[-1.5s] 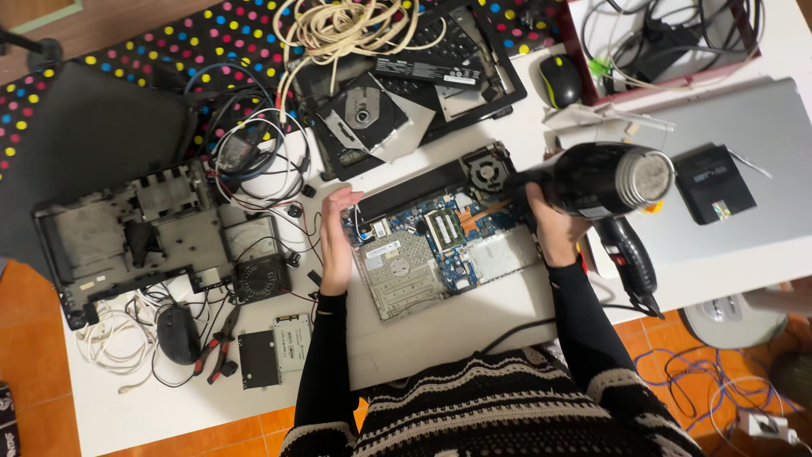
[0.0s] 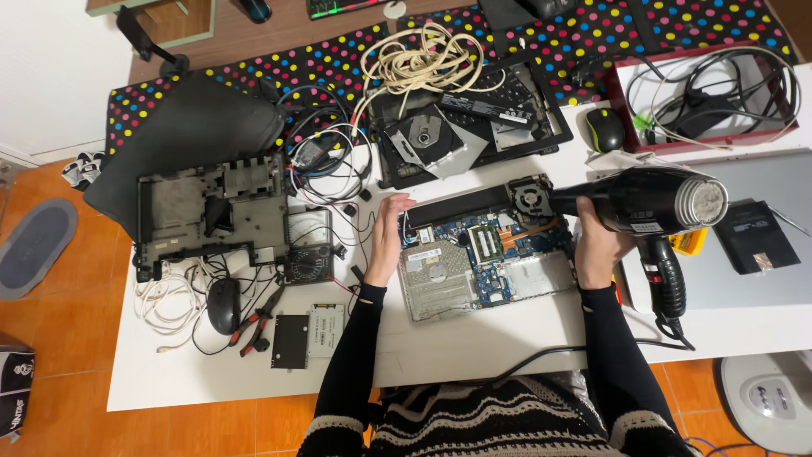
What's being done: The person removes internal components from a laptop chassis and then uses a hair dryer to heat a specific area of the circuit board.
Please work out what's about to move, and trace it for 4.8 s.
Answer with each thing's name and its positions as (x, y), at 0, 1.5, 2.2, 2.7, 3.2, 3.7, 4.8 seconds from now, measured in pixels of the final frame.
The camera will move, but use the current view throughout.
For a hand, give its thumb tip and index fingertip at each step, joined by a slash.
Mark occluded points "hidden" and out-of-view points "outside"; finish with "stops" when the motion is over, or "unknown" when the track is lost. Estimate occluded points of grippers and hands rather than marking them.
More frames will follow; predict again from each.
black hair dryer: (647, 203) (654, 209) (636, 218) (649, 200) (616, 187) (604, 191) (598, 191)
left hand: (393, 207)/(408, 202) (601, 136)/(602, 109) (520, 147)/(521, 119) (350, 243)/(342, 217) (364, 217)/(369, 203) (360, 211)/(367, 199) (361, 211)/(373, 204)
right hand: (579, 199)/(594, 197) (586, 200)/(597, 190) (572, 210)/(584, 206) (569, 198)/(587, 186) (557, 192)/(574, 184) (543, 200)/(550, 198) (536, 207)/(548, 198)

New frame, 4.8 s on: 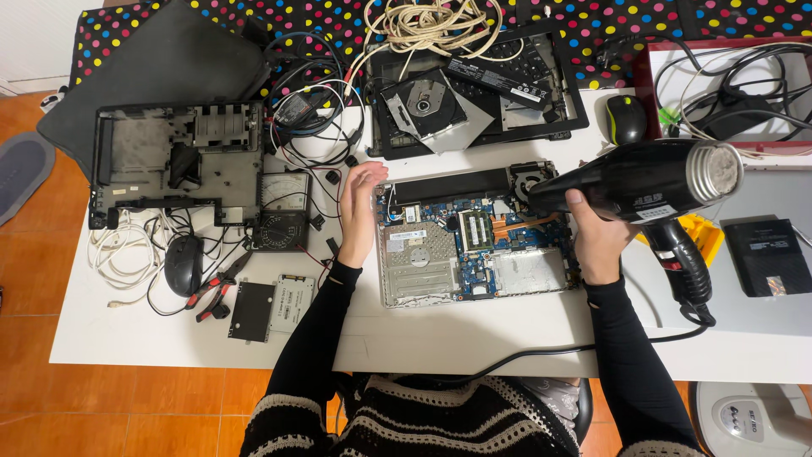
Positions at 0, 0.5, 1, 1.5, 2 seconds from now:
black hair dryer: (650, 182) (626, 190) (600, 205) (527, 175) (408, 151)
left hand: (367, 177)/(381, 170) (368, 175)/(383, 169) (365, 173)/(385, 168) (353, 175)/(382, 161) (331, 175)/(357, 149)
right hand: (572, 193)/(585, 185) (553, 205)/(568, 194) (524, 230)/(542, 197) (464, 213)/(475, 187) (369, 194)/(381, 184)

